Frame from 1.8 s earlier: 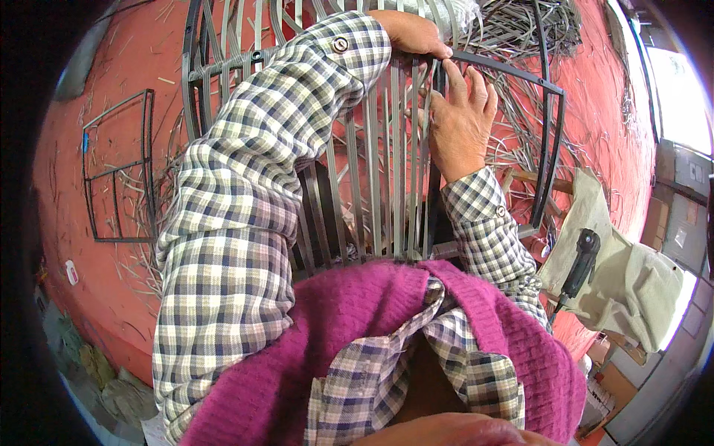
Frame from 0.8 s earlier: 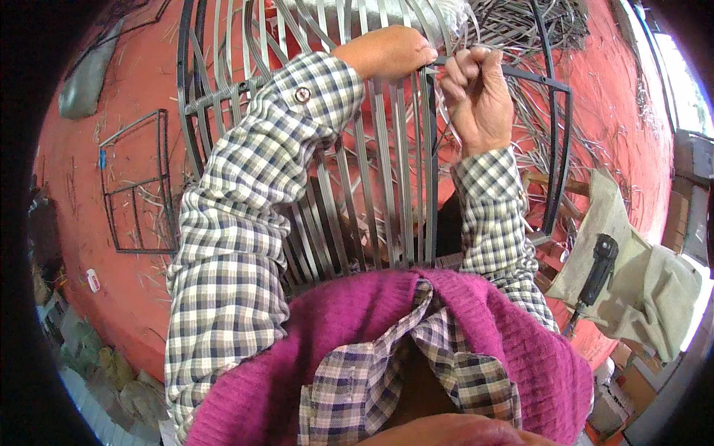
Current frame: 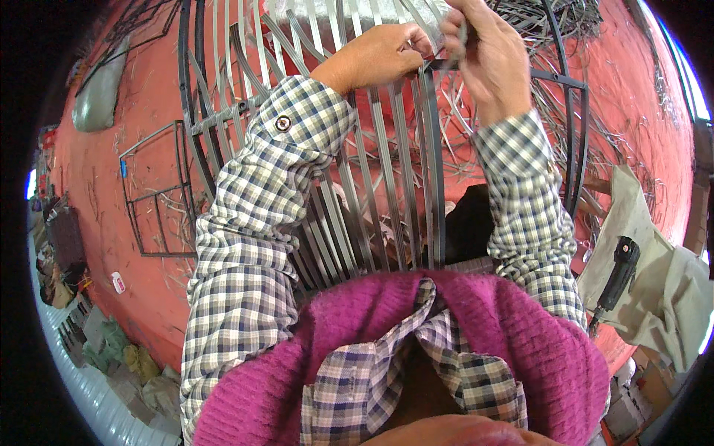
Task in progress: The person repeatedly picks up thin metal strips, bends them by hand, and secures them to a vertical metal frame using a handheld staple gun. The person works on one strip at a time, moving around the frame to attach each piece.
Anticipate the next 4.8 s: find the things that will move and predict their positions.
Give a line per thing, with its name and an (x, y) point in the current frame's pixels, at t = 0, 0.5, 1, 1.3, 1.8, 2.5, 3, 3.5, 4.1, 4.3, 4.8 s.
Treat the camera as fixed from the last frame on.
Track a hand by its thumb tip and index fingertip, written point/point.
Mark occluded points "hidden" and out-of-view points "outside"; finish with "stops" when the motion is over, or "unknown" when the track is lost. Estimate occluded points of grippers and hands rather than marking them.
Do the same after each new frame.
black metal chair frame with gray strips: (385, 95) (385, 94) (383, 91) (384, 96) (375, 99) (374, 93) (372, 95) (373, 100) (377, 94) (381, 97) (368, 101)
short gray binding strip: (457, 39) (450, 91) (449, 67) (451, 57) (441, 39) (441, 84) (436, 91) (422, 37) (434, 89) (439, 52) (413, 25)
left hand: (417, 56)/(427, 48) (425, 60)/(440, 62) (432, 53)/(434, 52) (428, 66)/(428, 51) (430, 64)/(426, 43) (418, 59)/(408, 54) (416, 50)/(411, 48) (425, 67)/(421, 47) (417, 59)/(410, 50) (420, 67)/(413, 44) (425, 62)/(416, 48)
right hand: (476, 1)/(447, 3) (454, 98)/(461, 82) (445, 78)/(465, 78) (454, 73)/(480, 75) (436, 48)/(453, 48) (444, 84)/(441, 71) (435, 99)/(430, 104) (413, 15)/(407, 22) (441, 92)/(426, 106) (459, 41)/(442, 53) (451, 45)/(444, 47)

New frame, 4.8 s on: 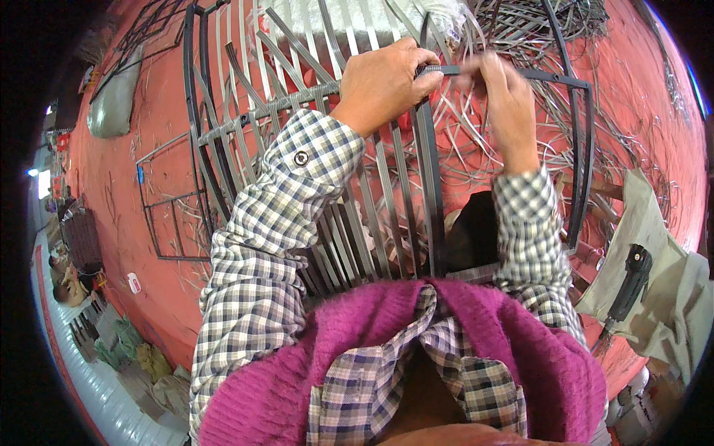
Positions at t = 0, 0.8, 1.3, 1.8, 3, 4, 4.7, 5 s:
black metal chair frame with gray strips: (385, 117) (372, 105) (375, 99) (366, 101) (361, 111) (360, 112) (370, 116) (376, 120)
black pneumatic staple gun: (631, 280) (631, 280) (631, 280) (631, 280) (624, 297) (632, 268) (502, 148) (425, 140)
short gray binding strip: (426, 39) (421, 91) (423, 92) (400, 62) (372, 50) (357, 39) (371, 37) (381, 43)
left hand: (440, 77)/(430, 62) (384, 28)/(397, 34) (402, 38)/(407, 56) (422, 65)/(406, 83) (383, 59)/(365, 67) (382, 56)/(373, 61) (394, 62)/(385, 61) (401, 63)/(395, 62)
right hand: (465, 60)/(458, 61) (424, 107)/(426, 112) (424, 100)/(413, 109) (386, 71)/(390, 67) (623, 246)/(627, 237) (625, 280)/(638, 278) (542, 172)/(531, 149) (499, 141)/(498, 127)

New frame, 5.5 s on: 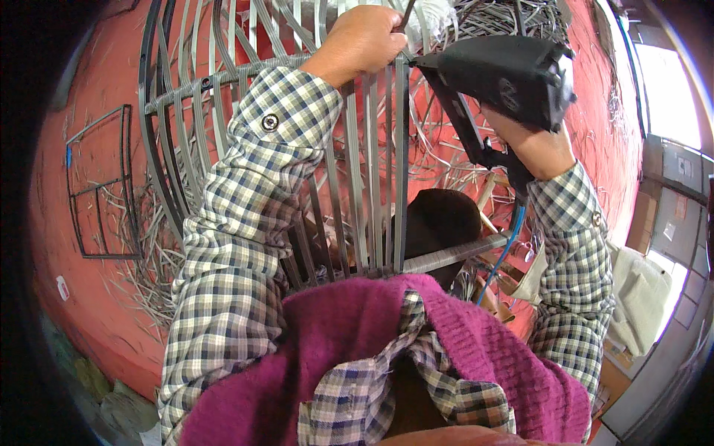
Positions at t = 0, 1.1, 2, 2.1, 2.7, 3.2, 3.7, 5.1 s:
black metal chair frame with gray strips: (359, 89) (356, 81) (434, 119) (423, 118) (469, 167) (462, 156) (472, 169) (431, 153)
black pneumatic staple gun: (500, 98) (580, 254) stops
short gray binding strip: (406, 17) (436, 51) (592, 302) stops
left hand: (398, 37)/(384, 35) (431, 62)/(383, 60) unknown
right hand: (487, 109)/(483, 89) (566, 207)/(579, 198) outside outside unknown

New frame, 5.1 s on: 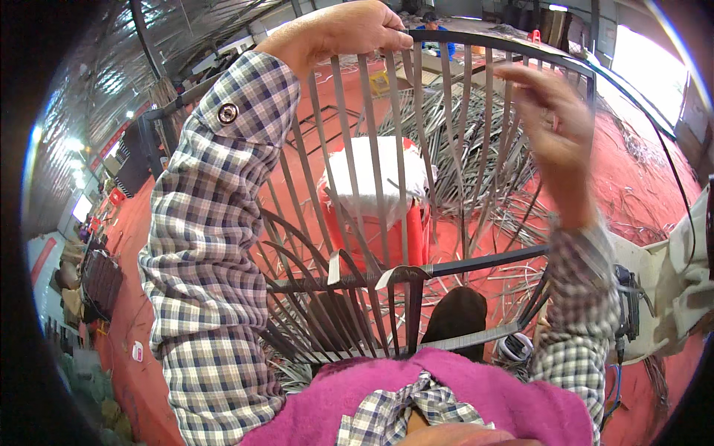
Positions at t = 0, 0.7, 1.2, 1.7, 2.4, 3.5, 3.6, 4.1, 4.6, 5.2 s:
black metal chair frame with gray strips: (368, 256) (370, 265) (370, 274) (355, 249) (357, 252) (367, 243) (367, 243) (343, 269) (360, 297) (368, 245)
long gray binding strip: (636, 106) (421, 60) outside (591, 212) hidden hidden hidden hidden hidden hidden
long gray upright strip: hidden hidden hidden hidden (425, 113) (430, 321) (435, 331) (438, 339) (431, 355) (407, 286)
left hand: (401, 46)/(392, 50) (404, 43)/(398, 24) (438, 35)/(430, 11) (360, 51)/(352, 39) (360, 50)/(350, 41) (411, 296)/(415, 290) (413, 305)/(413, 299) (414, 317)/(414, 311) (433, 364)/(434, 338) (426, 386)/(434, 376)
right hand: (569, 112)/(562, 91) (448, 20)/(418, 42) outside/(427, 0) (700, 280)/(699, 275) (375, 109)/(386, 80) (431, 342)/(423, 348) (447, 360)/(439, 361) (451, 365)/(447, 345) (436, 370)/(428, 376) (437, 385)/(434, 396)

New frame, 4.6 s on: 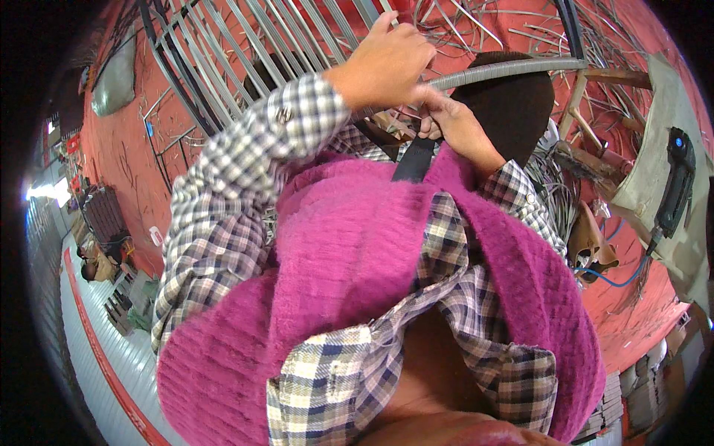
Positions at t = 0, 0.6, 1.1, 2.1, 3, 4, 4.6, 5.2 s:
black metal chair frame with gray strips: (318, 28) outside outside outside (346, 7) (348, 5) (346, 6) outside
long gray upright strip: (422, 89) (379, 8) (387, 25) (394, 23) (382, 33) stops
left hand: (424, 95)/(421, 61) (416, 122)/(425, 107) outside outside outside outside outside outside
right hand: (429, 105)/(419, 114) (431, 120)/(428, 136) (433, 142)/(431, 136) outside outside outside outside outside

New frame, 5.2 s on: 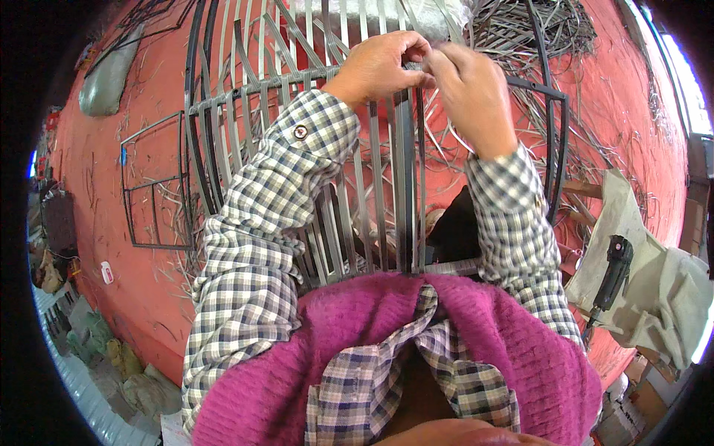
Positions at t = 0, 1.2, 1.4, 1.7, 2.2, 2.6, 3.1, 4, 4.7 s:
black metal chair frame with gray strips: (374, 106) (360, 96) (361, 101) (368, 105) (371, 109) (374, 97) (357, 85) outside outside
black pneumatic staple gun: (612, 271) (605, 249) (567, 184) (447, 116) (440, 106) (484, 119) (602, 244) hidden (690, 144)
short gray binding strip: (426, 65) (389, 35) (392, 36) (403, 34) (406, 35) (404, 49) hidden hidden hidden
left hand: (427, 74)/(421, 54) (402, 54)/(387, 52) (404, 52)/(387, 50) (410, 55)/(393, 54) (404, 55)/(389, 57) (414, 51)/(386, 61) (399, 41)/(366, 57) unknown
right hand: (431, 59)/(428, 62) (602, 248)/(599, 254) (568, 206)/(563, 198) (481, 121)/(487, 138) (464, 111)/(470, 124) (490, 130)/(498, 140) (590, 252)/(605, 253) (529, 15)/(522, 20) unknown

